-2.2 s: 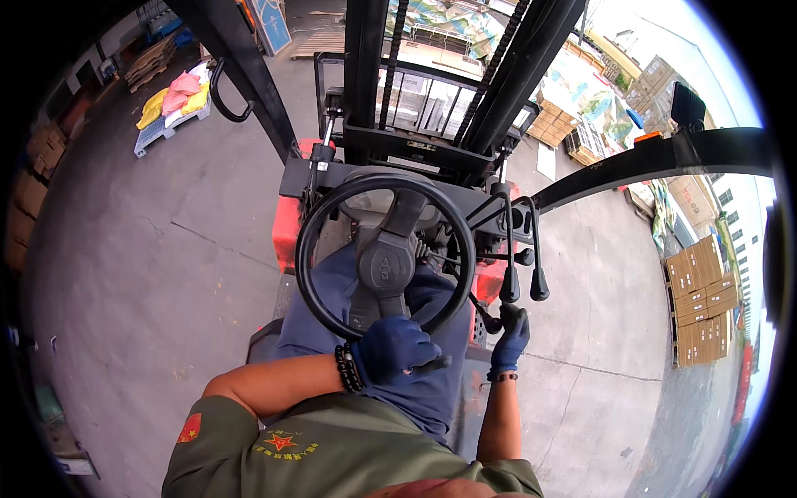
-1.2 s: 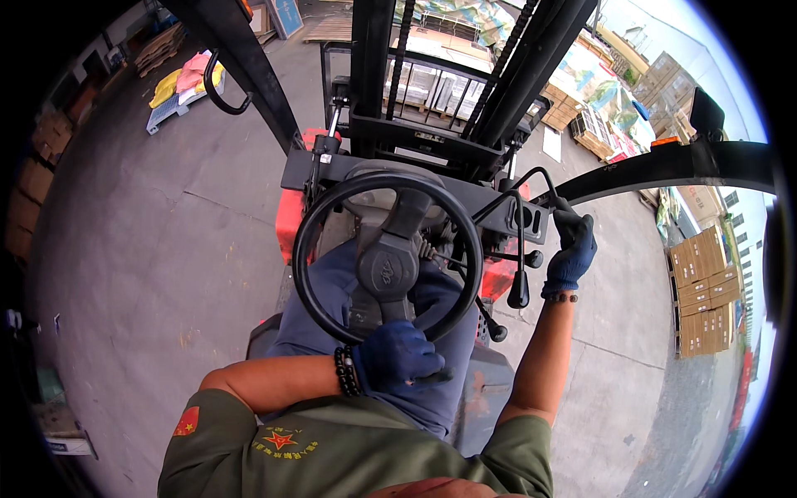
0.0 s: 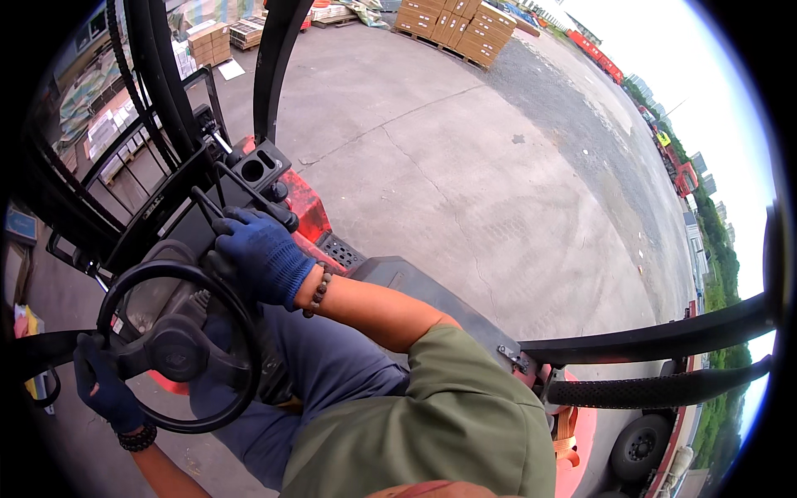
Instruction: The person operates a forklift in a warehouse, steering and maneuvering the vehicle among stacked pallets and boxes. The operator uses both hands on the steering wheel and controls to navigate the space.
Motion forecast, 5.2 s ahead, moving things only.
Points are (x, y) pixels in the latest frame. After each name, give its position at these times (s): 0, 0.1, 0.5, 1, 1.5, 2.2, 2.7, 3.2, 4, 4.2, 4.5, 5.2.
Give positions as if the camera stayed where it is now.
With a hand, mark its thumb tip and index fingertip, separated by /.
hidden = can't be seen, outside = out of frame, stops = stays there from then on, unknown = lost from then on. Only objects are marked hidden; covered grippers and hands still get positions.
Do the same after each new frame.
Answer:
black steering wheel: (179, 349) (182, 340) (291, 172) (288, 180) (307, 173) (257, 192) (202, 177) (204, 164) (230, 180) (216, 203) (210, 172) (218, 166)
black hydraulic control lever: (220, 264) (225, 257) (411, 163) (408, 170) (398, 165) (380, 157) (331, 122) (331, 122) (331, 122) (331, 122) (329, 122) (325, 121)
round-knob gear lever: hidden hidden hidden hidden hidden hidden hidden (352, 174) (355, 150) (333, 142) hidden hidden
left hand: (88, 342)/(97, 337) (93, 285)/(102, 286) (419, 143)/(400, 146) (269, 236)/(262, 234) (428, 117)/(409, 122) (368, 240)/(354, 236) (297, 217)/(282, 214) (289, 190)/(276, 191) (333, 189)/(318, 199) (313, 209)/(299, 218) (309, 116)/(294, 128) (223, 210)/(215, 215)
right hand: (223, 253)/(230, 245) (225, 244)/(231, 236) (377, 151)/(380, 147) (393, 170)/(392, 164) (400, 166)/(397, 161) (357, 165)/(356, 160) (329, 130)/(330, 112) (354, 156)/(348, 168) (350, 142)/(348, 140) (320, 133)/(326, 130) (341, 91)/(336, 104) (304, 127)/(307, 120)

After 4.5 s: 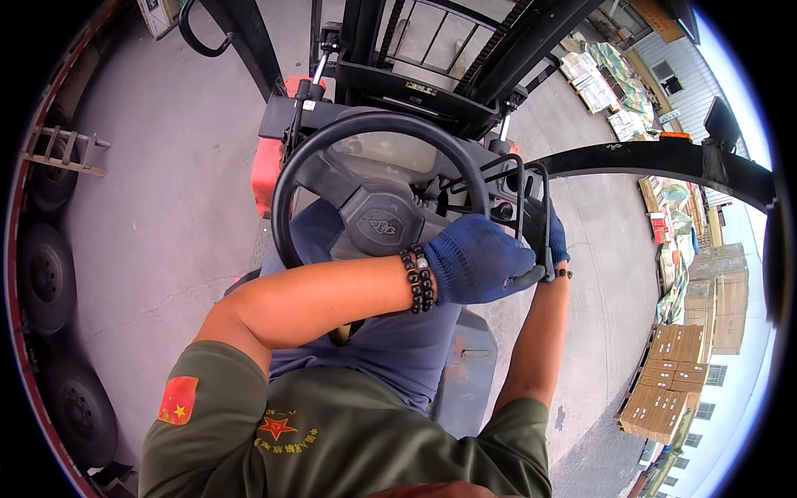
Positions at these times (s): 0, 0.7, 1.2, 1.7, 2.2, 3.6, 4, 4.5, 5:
black steering wheel: (381, 217) (400, 238) (380, 229) (418, 292) (438, 277) (417, 251) (432, 267) (312, 304) (289, 292)
black hydraulic control lever: (522, 260) (519, 255) (505, 275) (541, 296) (554, 283) (548, 274) (549, 280) (477, 297) (483, 250)
left hand: (523, 276)/(500, 268) (374, 298)/(361, 296) (566, 238)/(531, 235) (608, 247)/(568, 244) (479, 120)/(461, 123) (451, 370)/(441, 366) (361, 228)/(357, 226) (350, 184)/(324, 190) (295, 188)/(280, 193)
right hand: (540, 197)/(523, 197) (498, 244)/(505, 233) (483, 274)/(490, 260) (522, 286)/(525, 278) (540, 263)/(543, 256) (535, 254)/(537, 248) (535, 261)/(535, 256) (459, 274)/(462, 266) (471, 228)/(475, 242)

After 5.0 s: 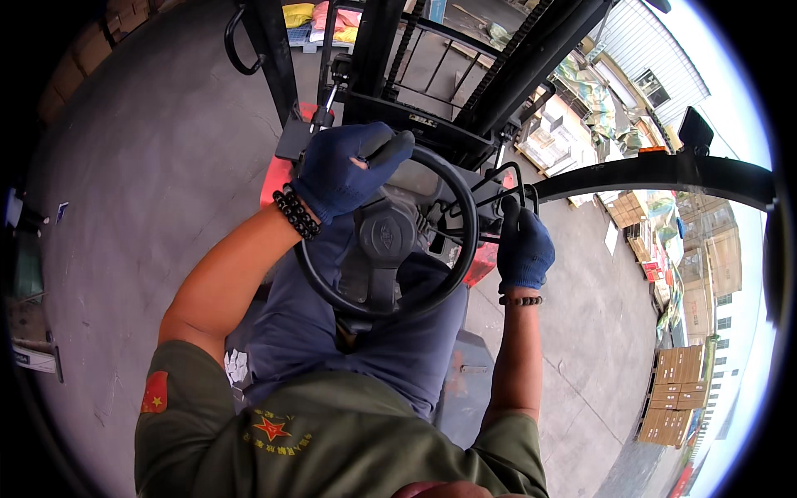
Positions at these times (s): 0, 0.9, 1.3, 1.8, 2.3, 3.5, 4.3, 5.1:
black steering wheel: (386, 232) (433, 238) (503, 224) (522, 211) (455, 228) (507, 164) (503, 160) (486, 168)
black hydraulic control lever: (521, 228) (542, 225) (612, 219) (612, 212) (561, 221) (587, 173) (569, 181) (564, 198)
left hand: (407, 147)/(391, 151) (422, 302)/(410, 299) (570, 307)/(554, 301) (600, 172)/(584, 170) (418, 206)/(409, 213) (522, 98)/(510, 100) (553, 121)/(538, 120) (531, 252)/(531, 245)
right hand: (512, 209)/(514, 223) (530, 204)/(532, 218) (581, 200)/(581, 216) (584, 196)/(584, 208) (542, 201)/(542, 216) (559, 172)/(561, 183) (539, 184)/(541, 188) (534, 210)/(535, 209)

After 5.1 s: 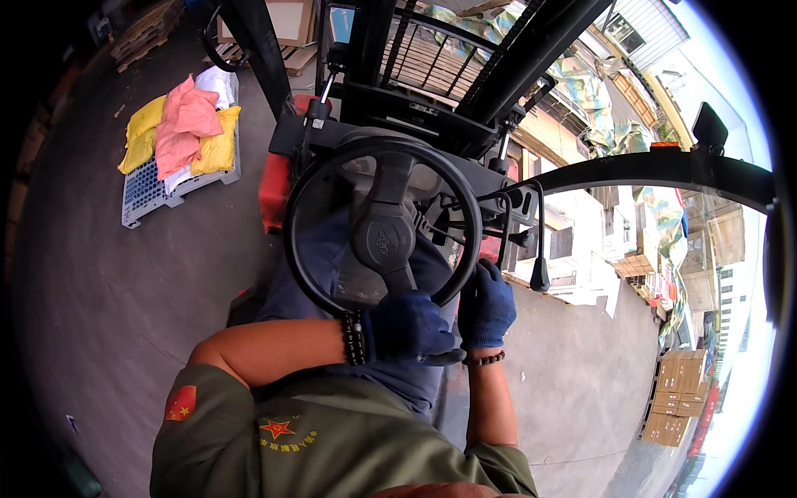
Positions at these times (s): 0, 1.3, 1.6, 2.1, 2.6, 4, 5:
black steering wheel: (382, 234) (377, 243) (385, 245) (379, 240) (382, 242) (379, 229) (361, 296)
black hydraulic control lever: (491, 284) (496, 278) (508, 273) stops
black hydraulic control lever: (539, 275) (539, 275) (543, 277) (523, 286) (530, 338) stops
round-knob gear lever: hidden hidden hidden hidden (496, 241) (474, 293) (469, 324)
left hand: (441, 350)/(440, 343) (349, 177)/(338, 189) (340, 199)/(328, 211) (322, 195)/(319, 207) (332, 198)/(325, 211) (526, 224)/(500, 223) (400, 176)/(381, 186)
right hand: (470, 273)/(473, 270) (481, 266)/(486, 255) (552, 242)/(545, 245) (526, 271)/(504, 282) (491, 231)/(495, 222) (477, 279)/(471, 295) (474, 310)/(469, 324)

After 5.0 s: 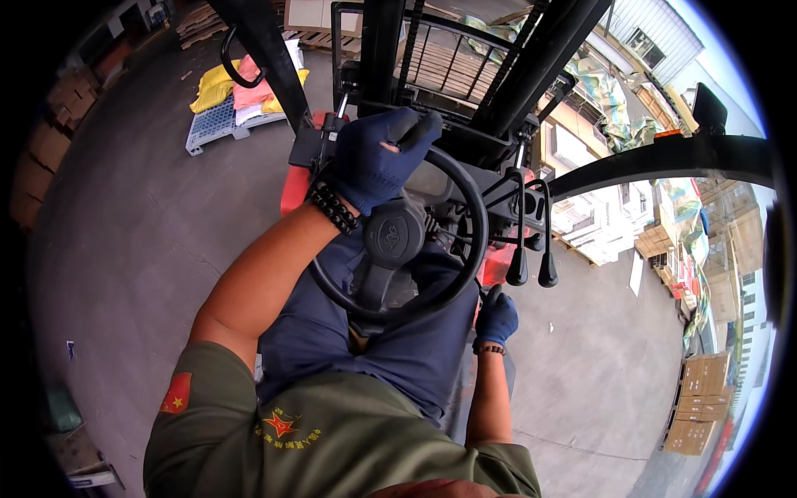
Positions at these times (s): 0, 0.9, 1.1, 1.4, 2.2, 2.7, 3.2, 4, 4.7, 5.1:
black steering wheel: (394, 233) (390, 279) (386, 276) (396, 277) (400, 275) (384, 271) (326, 277) (275, 363) (167, 443) (139, 428)
black hydraulic control lever: (517, 266) (526, 307) (515, 307) (506, 321) (509, 319) (488, 314) (376, 347) outside stops
round-knob gear lever: (491, 301) (499, 353) hidden hidden hidden hidden hidden hidden (386, 400) (319, 407)
empty wooden pallet: (448, 71) (442, 176) (446, 143) (446, 123) (382, 75) (345, 84) (186, 100) (92, 257) (78, 324) (40, 378)
left hand: (430, 126)/(414, 136) (340, 319)/(332, 318) (329, 246)/(322, 250) (430, 177)/(414, 178) (446, 406)/(440, 397) (430, 398)/(412, 385) (374, 401)/(357, 390) (332, 472)/(320, 460) (153, 436)/(155, 419) (126, 431)/(125, 431)
right hand: (496, 286)/(491, 302) (518, 288)/(522, 278) (494, 288)/(497, 286) (483, 305)/(486, 298) (495, 305)/(500, 301) (485, 301)/(489, 299) (447, 308)/(454, 297) (434, 385)/(460, 365) (411, 372)/(401, 366) (335, 383)/(337, 380)

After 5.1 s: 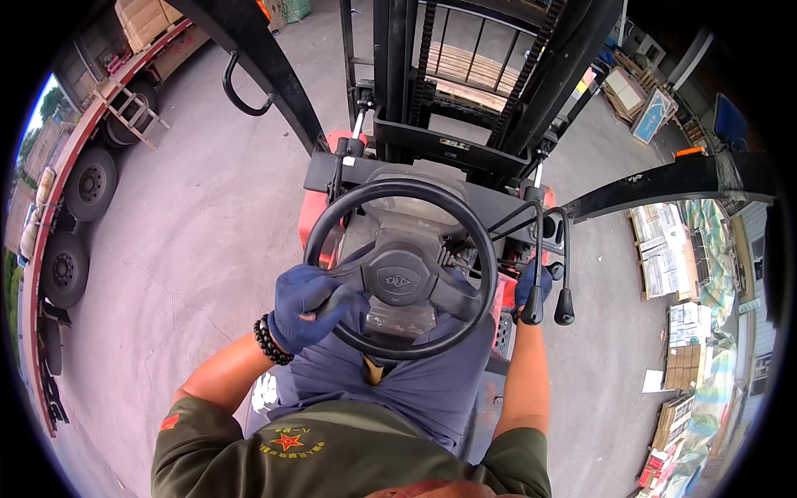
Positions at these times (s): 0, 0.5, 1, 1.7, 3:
black steering wheel: (400, 271) (420, 265) (415, 258) (418, 236) (426, 172)
empty wooden pallet: (470, 77) (473, 79) (475, 82) (478, 78) (477, 55)
left hand: (350, 293)/(342, 296) (559, 298)/(539, 293) (395, 182)/(382, 199) (430, 324)/(419, 317) (389, 190)/(385, 190)
right hand: (531, 259)/(523, 265) (528, 238)/(538, 247) (532, 230)/(543, 225) (530, 215)/(541, 198) (528, 186)/(540, 175)

